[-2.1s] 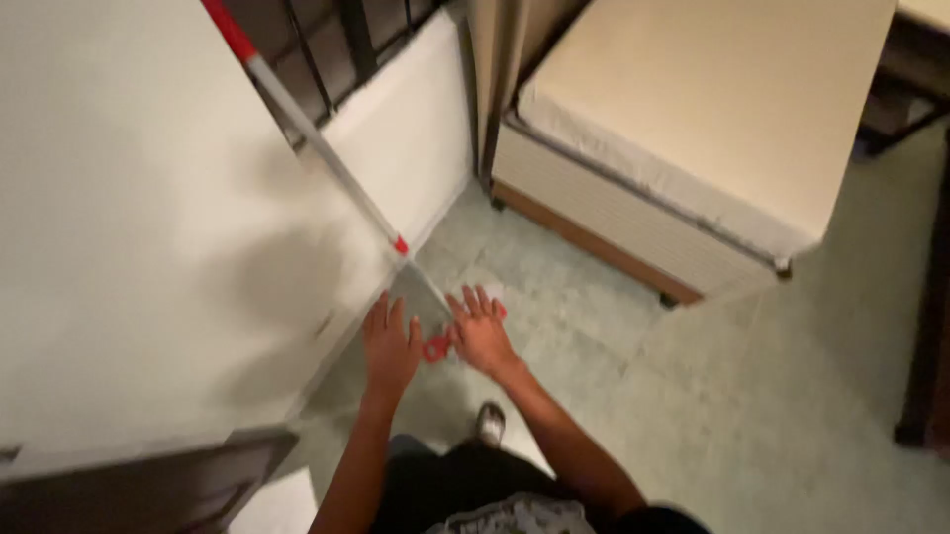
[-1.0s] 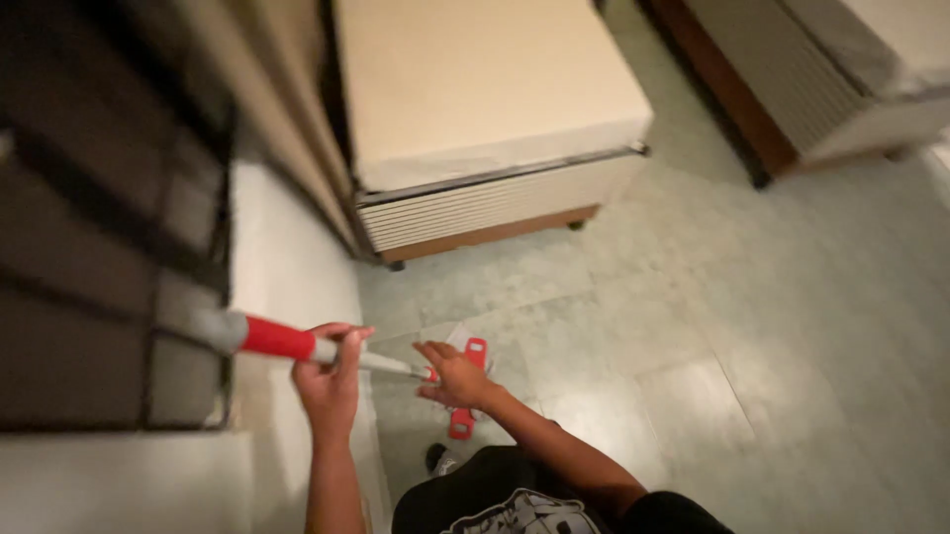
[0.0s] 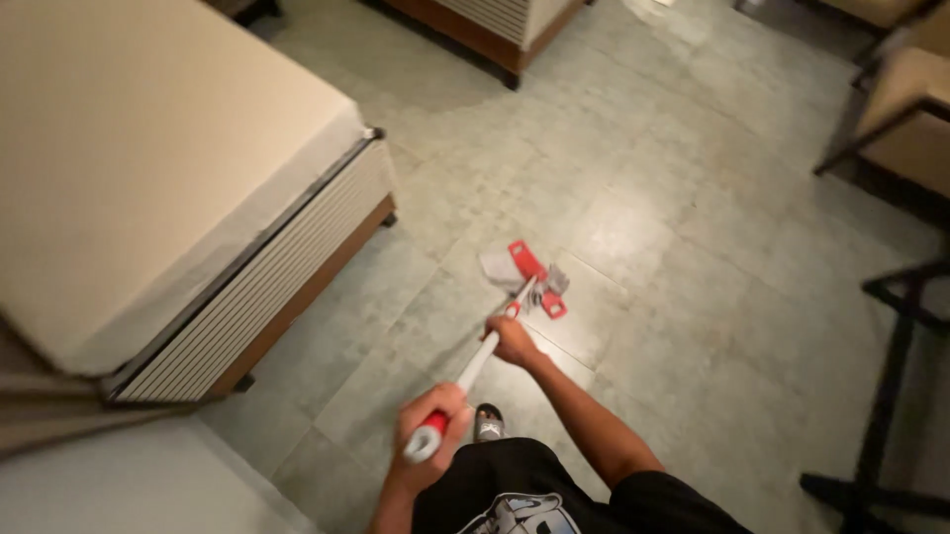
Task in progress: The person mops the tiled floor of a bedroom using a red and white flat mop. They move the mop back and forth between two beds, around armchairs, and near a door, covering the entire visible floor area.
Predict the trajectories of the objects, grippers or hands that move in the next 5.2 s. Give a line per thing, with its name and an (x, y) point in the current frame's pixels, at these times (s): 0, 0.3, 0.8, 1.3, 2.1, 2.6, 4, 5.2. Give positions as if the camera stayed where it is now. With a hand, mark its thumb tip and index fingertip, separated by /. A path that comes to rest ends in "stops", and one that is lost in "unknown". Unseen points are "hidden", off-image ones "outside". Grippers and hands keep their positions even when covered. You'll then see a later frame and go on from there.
red and white flat mop: (512, 310) (580, 254) (602, 196) (577, 119) (648, 78) (730, 44) outside outside
left hand: (467, 410)/(454, 425) (551, 344)/(537, 356) (590, 280)/(571, 286) (579, 175)/(553, 187) (620, 129)/(607, 140) (730, 85)/(708, 90) outside outside
right hand: (479, 340)/(488, 337) (519, 311)/(525, 301) (549, 263)/(554, 256) (539, 188)/(550, 213) (592, 154)/(599, 159) (660, 124)/(670, 130) (674, 19)/(684, 32) outside

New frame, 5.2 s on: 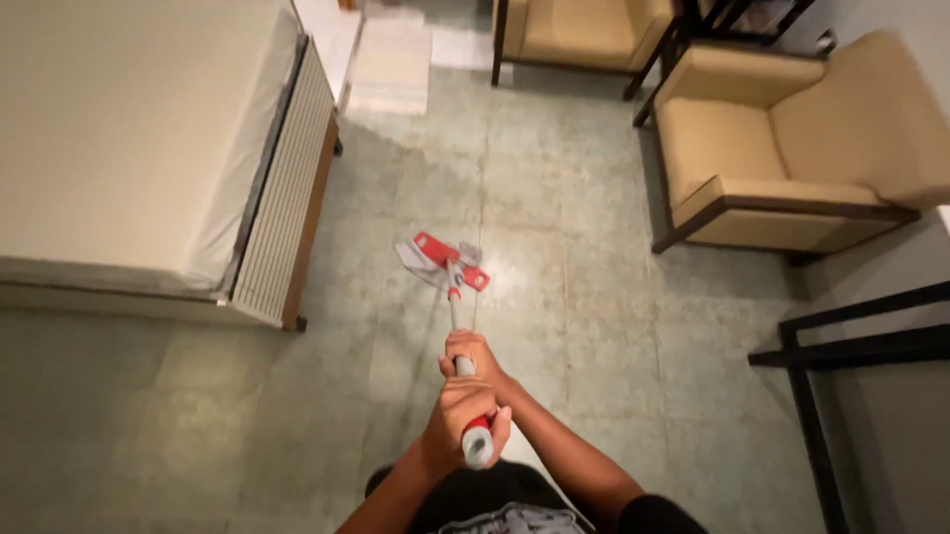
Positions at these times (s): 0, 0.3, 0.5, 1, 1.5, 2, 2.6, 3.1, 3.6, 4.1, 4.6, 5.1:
red and white flat mop: (454, 295) (448, 242) (437, 206) (397, 137) (371, 109) (400, 82) (450, 33) (450, 49) (438, 146) (476, 212) (484, 178) (595, 189)
left hand: (509, 405)/(479, 424) (502, 342)/(474, 358) (480, 305)/(456, 314) (416, 219)/(400, 223) (394, 163)/(372, 177) (421, 157)/(405, 161) (494, 70)/(482, 77) (502, 68)/(493, 81) (501, 176)/(500, 195) (584, 203)/(585, 231) (592, 168)/(596, 182) (705, 138)/(714, 160)
right hand: (436, 354)/(459, 367) (436, 306)/(457, 320) (426, 275)/(445, 287) (397, 211)/(410, 217) (377, 185)/(396, 193) (398, 155)/(413, 163) (453, 119)/(464, 118) (460, 132)/(467, 134) (450, 214)/(462, 209) (491, 254)/(512, 241) (507, 222)/(515, 212) (598, 235)/(611, 222)

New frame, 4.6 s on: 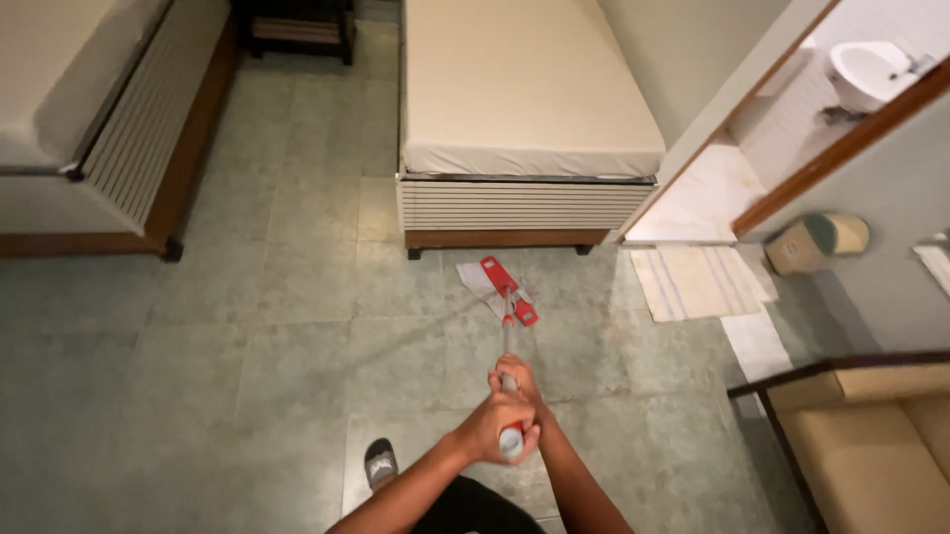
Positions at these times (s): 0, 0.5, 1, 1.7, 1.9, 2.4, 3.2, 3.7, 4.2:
red and white flat mop: (508, 322) (490, 416) (366, 399) (199, 442) (197, 400) (209, 293) (196, 176) (160, 135) (152, 106)
left hand: (536, 429)/(518, 435) outside (451, 522)/outside outside (257, 507)/(235, 532) (227, 391)/(215, 412) (160, 229)/(150, 247) (138, 187)/(117, 197) (99, 128)/(82, 143)
right hand: (487, 373)/(504, 384) (464, 459)/(488, 480) (378, 460)/(401, 465) (228, 487)/(265, 487) (225, 457)/(256, 460) (234, 371)/(251, 371) (200, 275)/(204, 275) (171, 215)/(180, 217) (166, 184)/(177, 188)

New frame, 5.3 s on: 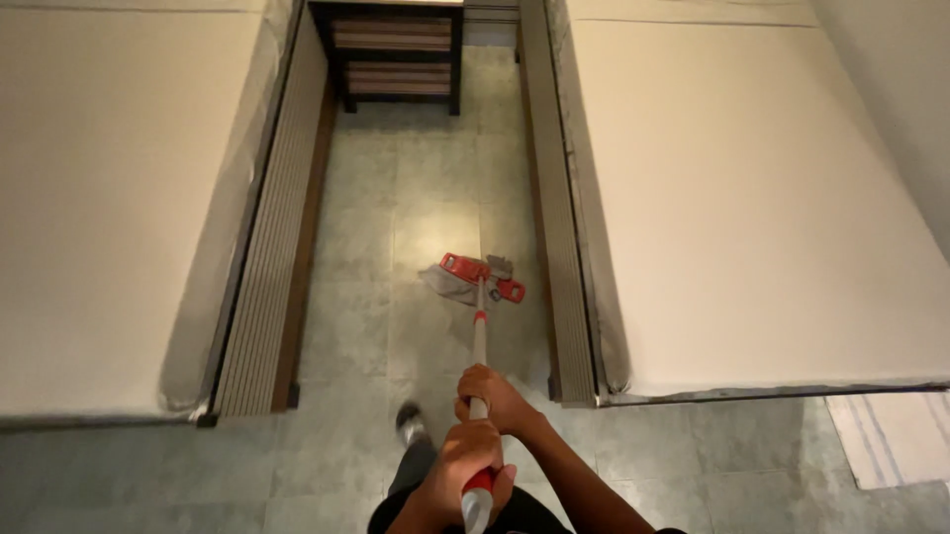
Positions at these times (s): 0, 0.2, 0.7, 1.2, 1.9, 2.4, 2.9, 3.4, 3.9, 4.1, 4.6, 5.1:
red and white flat mop: (481, 317) (480, 272) (474, 168) (453, 124) (505, 29) (513, 22) (509, 33) (457, 70) (441, 92) (437, 80) (416, 28) (392, 3)
left hand: (517, 458)/(489, 477) (506, 378)/(478, 396) (495, 260)/(483, 261) (490, 180)/(472, 198) (527, 75)/(517, 81) (540, 84)/(533, 85) (540, 73)/(525, 80) (519, 104)/(514, 121) (518, 124)/(510, 140) (512, 113)/(505, 126) (474, 55)/(473, 64) (470, 4)/(472, 15)
right hand: (458, 401)/(476, 409) (455, 353)/(469, 357) (467, 239)/(476, 246) (448, 196)/(466, 201) (491, 103)/(500, 108) (502, 103)/(508, 103) (493, 120)/(501, 122) (460, 146)/(472, 149) (453, 163)/(462, 163) (452, 153)/(464, 149) (427, 112)/(436, 108) (425, 86)/(437, 85)

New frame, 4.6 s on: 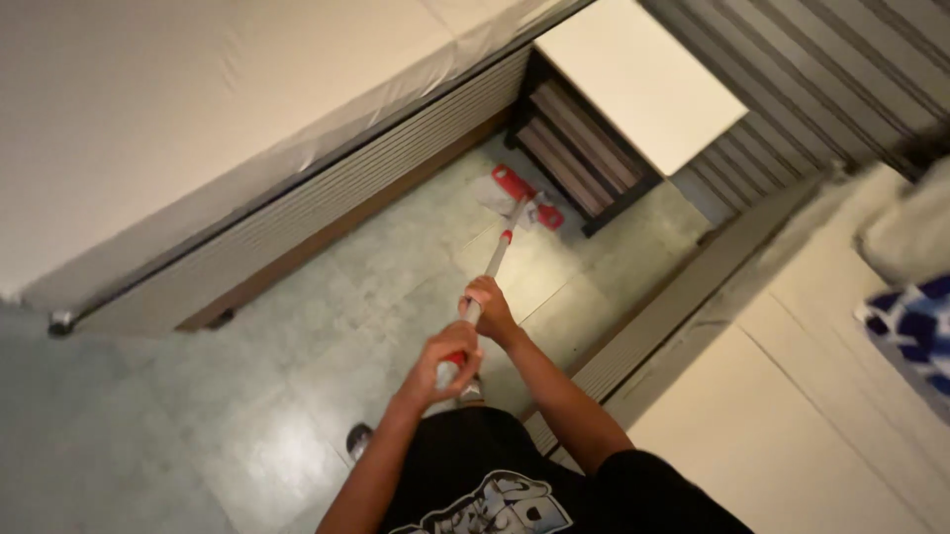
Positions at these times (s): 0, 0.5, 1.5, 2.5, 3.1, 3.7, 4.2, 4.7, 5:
red and white flat mop: (506, 237) (481, 211) (465, 137) (457, 245) (545, 228) (547, 315) (562, 142) (564, 199) (619, 266)
left hand: (482, 361)/(471, 367) (506, 333)/(486, 354) (501, 178)/(487, 199) (615, 247)/(611, 277) (689, 241)/(688, 271) (718, 264)/(722, 295) (716, 62)/(719, 95) (727, 82)/(745, 103) (721, 116)/(743, 130)
right hand: (460, 297)/(469, 306) (452, 298)/(461, 311) (463, 189)/(476, 192) (451, 299)/(464, 291) (516, 256)/(531, 252) (519, 347)/(529, 333) (531, 200)/(540, 191) (554, 255)/(558, 245) (608, 298)/(605, 285)

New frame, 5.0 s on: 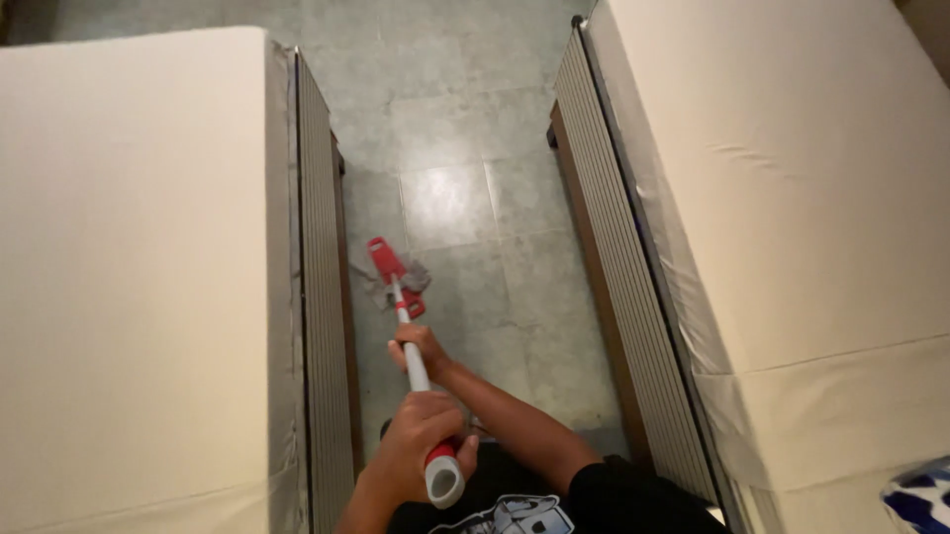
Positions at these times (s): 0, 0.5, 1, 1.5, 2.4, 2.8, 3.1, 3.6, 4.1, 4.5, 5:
red and white flat mop: (402, 306) (487, 290) (467, 254) (348, 192) (464, 126) (407, 45) (406, 27) outside outside outside outside
left hand: (478, 432)/(448, 448) (540, 436)/(509, 444) (474, 362)/(441, 376) (399, 276)/(375, 286) (396, 133)/(382, 146) (429, 69)/(408, 72) (449, 58)/(431, 57) outside outside outside outside
right hand: (389, 340)/(403, 352) (462, 325)/(473, 336) (444, 291)/(451, 303) (359, 241)/(365, 251) (448, 185)/(454, 191) (394, 120)/(401, 131) (394, 102)/(405, 111) (446, 75)/(451, 76) (385, 31)/(391, 36) (397, 15)/(400, 16) outside

